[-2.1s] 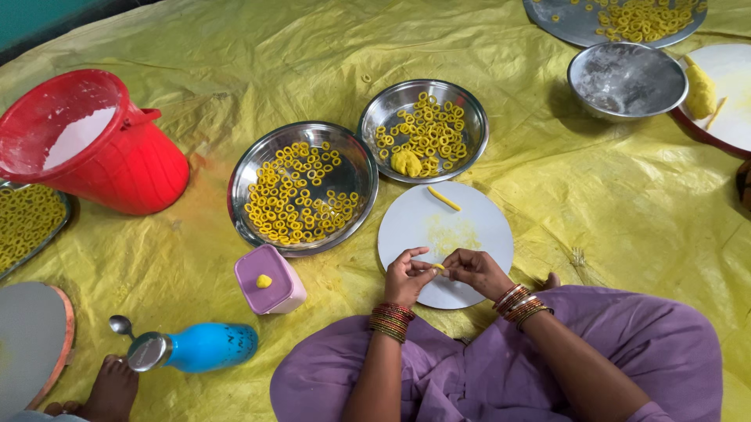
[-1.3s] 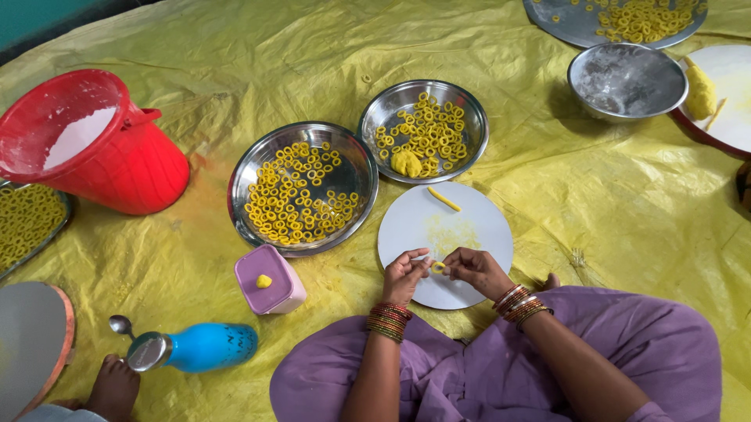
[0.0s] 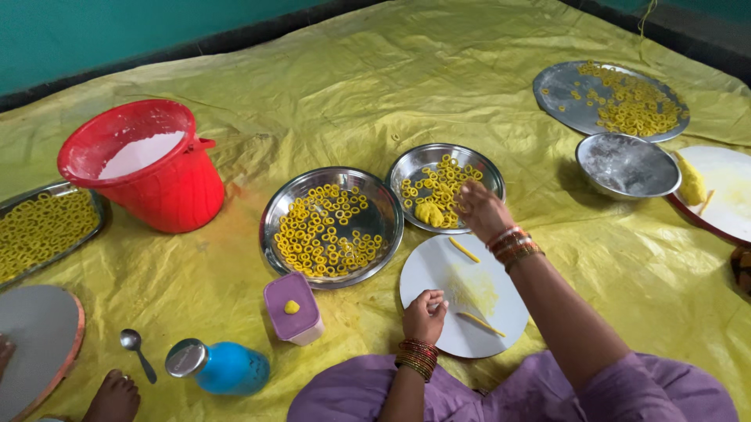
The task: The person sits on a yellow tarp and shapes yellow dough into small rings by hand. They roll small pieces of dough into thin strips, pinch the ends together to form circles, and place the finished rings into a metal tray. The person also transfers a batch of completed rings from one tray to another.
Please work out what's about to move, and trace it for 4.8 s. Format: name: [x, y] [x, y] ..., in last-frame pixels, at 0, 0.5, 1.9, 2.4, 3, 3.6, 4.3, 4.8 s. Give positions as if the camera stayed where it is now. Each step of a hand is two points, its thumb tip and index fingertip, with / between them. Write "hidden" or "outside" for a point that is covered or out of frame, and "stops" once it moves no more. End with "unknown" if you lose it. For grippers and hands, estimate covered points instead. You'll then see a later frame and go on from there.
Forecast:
thin yellow dough piece: [480, 324] [480, 324] [451, 314] stops
left hand: [447, 301]/[440, 293] [442, 303]/[440, 297] [445, 310]/[452, 309] [447, 316]/[450, 306] [445, 307]/[444, 295] stops
right hand: [462, 185]/[458, 179] [464, 275]/[474, 247] [468, 312]/[463, 313] [468, 305]/[463, 306] [464, 315]/[456, 312] [461, 318]/[451, 317] [472, 303]/[463, 300] [470, 311]/[473, 308]

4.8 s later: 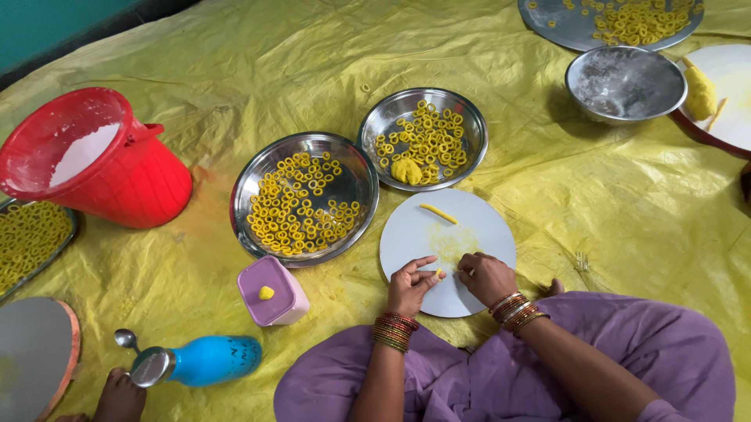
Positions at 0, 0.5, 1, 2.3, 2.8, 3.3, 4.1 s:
right hand: [460, 273]/[463, 270] [458, 268]/[468, 267] [450, 266]/[442, 262] [452, 265]/[444, 266] stops

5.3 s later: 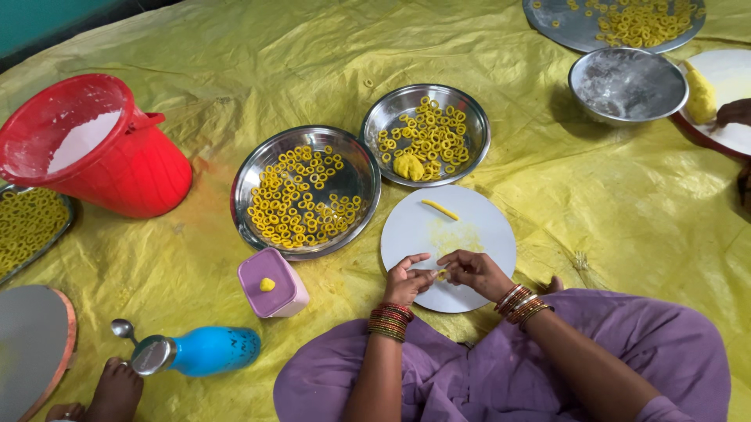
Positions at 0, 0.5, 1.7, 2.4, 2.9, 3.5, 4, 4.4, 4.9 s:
thick yellow dough strip: [440, 209] [440, 209] [440, 209] [440, 209] [440, 209] [440, 202] [449, 228] [460, 253] [453, 260]
left hand: [434, 274]/[429, 257] [435, 277]/[430, 257] [424, 259]/[423, 253] [434, 275]/[428, 265] [414, 269]/[425, 262] [424, 260]/[425, 254] [421, 260]/[424, 254] [424, 264]/[424, 260] [419, 269]/[417, 259]
right hand: [452, 277]/[440, 263] [451, 275]/[444, 269] [448, 162]/[435, 149] [464, 301]/[473, 300] [471, 273]/[469, 269] [457, 207]/[454, 204] [466, 232]/[463, 227] [480, 254]/[470, 249] [441, 273]/[453, 229]

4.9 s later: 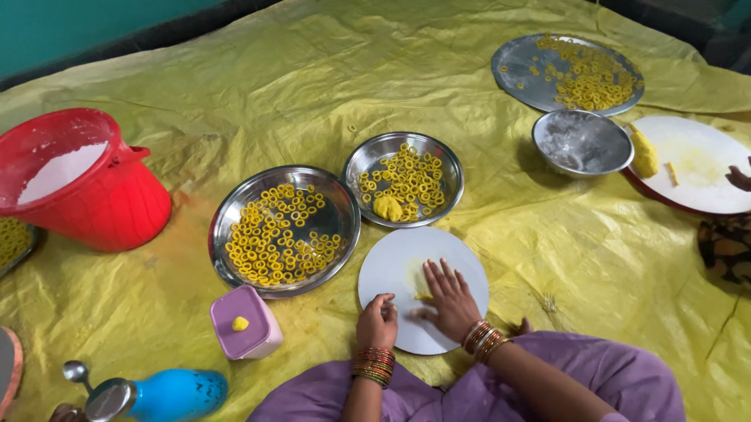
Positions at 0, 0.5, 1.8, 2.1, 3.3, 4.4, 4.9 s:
left hand: [394, 307]/[392, 296] [414, 330]/[401, 316] [404, 344]/[414, 294] [411, 352]/[413, 294] [361, 307]/[348, 290] stops
right hand: [416, 311]/[427, 267] [409, 252]/[439, 222] [408, 253]/[436, 225] [410, 269]/[435, 243] [385, 327]/[419, 290] [392, 280]/[426, 252] [370, 314]/[400, 278]

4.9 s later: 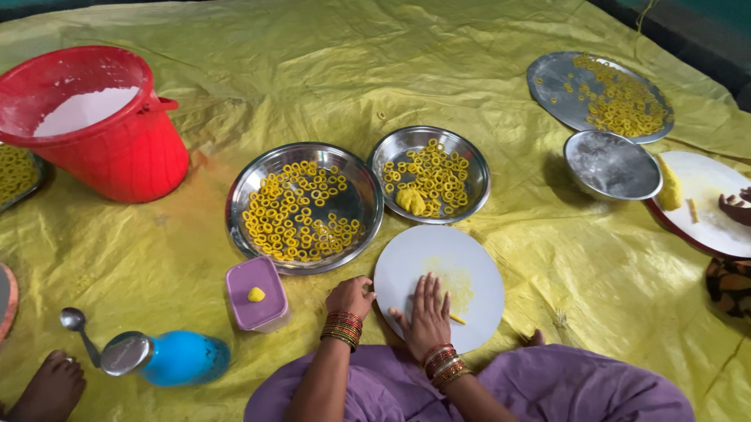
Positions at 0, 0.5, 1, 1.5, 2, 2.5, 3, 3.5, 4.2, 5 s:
thick yellow dough strip: [446, 314] [444, 310] [442, 306] [440, 302] [441, 294] [442, 287] [421, 304] [443, 297] [432, 311] [445, 301]
left hand: [375, 295]/[369, 284] [378, 292]/[370, 281] [369, 285]/[366, 275] [374, 289]/[366, 280] [373, 291]/[366, 284] [378, 296]/[372, 287] [376, 300]/[370, 286] [367, 292]/[372, 282] [371, 289]/[368, 274] [364, 280]/[361, 266]
right hand: [390, 308]/[424, 277] [442, 243]/[480, 228] [407, 294]/[436, 263] [401, 293]/[440, 269] [440, 256]/[478, 238] [430, 285]/[467, 262] [400, 333]/[433, 299] [403, 293]/[438, 267] [380, 326]/[415, 292] [385, 297]/[412, 262]

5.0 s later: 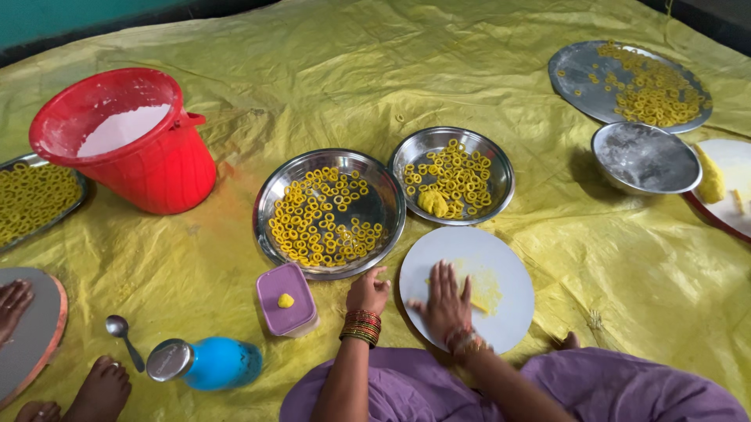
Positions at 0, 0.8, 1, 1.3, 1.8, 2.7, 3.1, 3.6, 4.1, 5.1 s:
thick yellow dough strip: [472, 302] [456, 273] [453, 268] [454, 311] [458, 296] [459, 298] [466, 294] [459, 271] [488, 291] [475, 302]
left hand: [388, 282]/[384, 268] [385, 279]/[381, 269] [384, 277]/[380, 267] [385, 279]/[380, 268] [385, 280]/[381, 270] [390, 285]/[386, 277] stops
right hand: [409, 299]/[436, 263] [437, 265]/[469, 239] [441, 269]/[474, 244] [423, 334]/[450, 298] [445, 325]/[475, 290] [453, 320]/[486, 291] [457, 311]/[498, 286] [457, 261]/[496, 238] [422, 275]/[453, 247] [412, 312]/[433, 274]

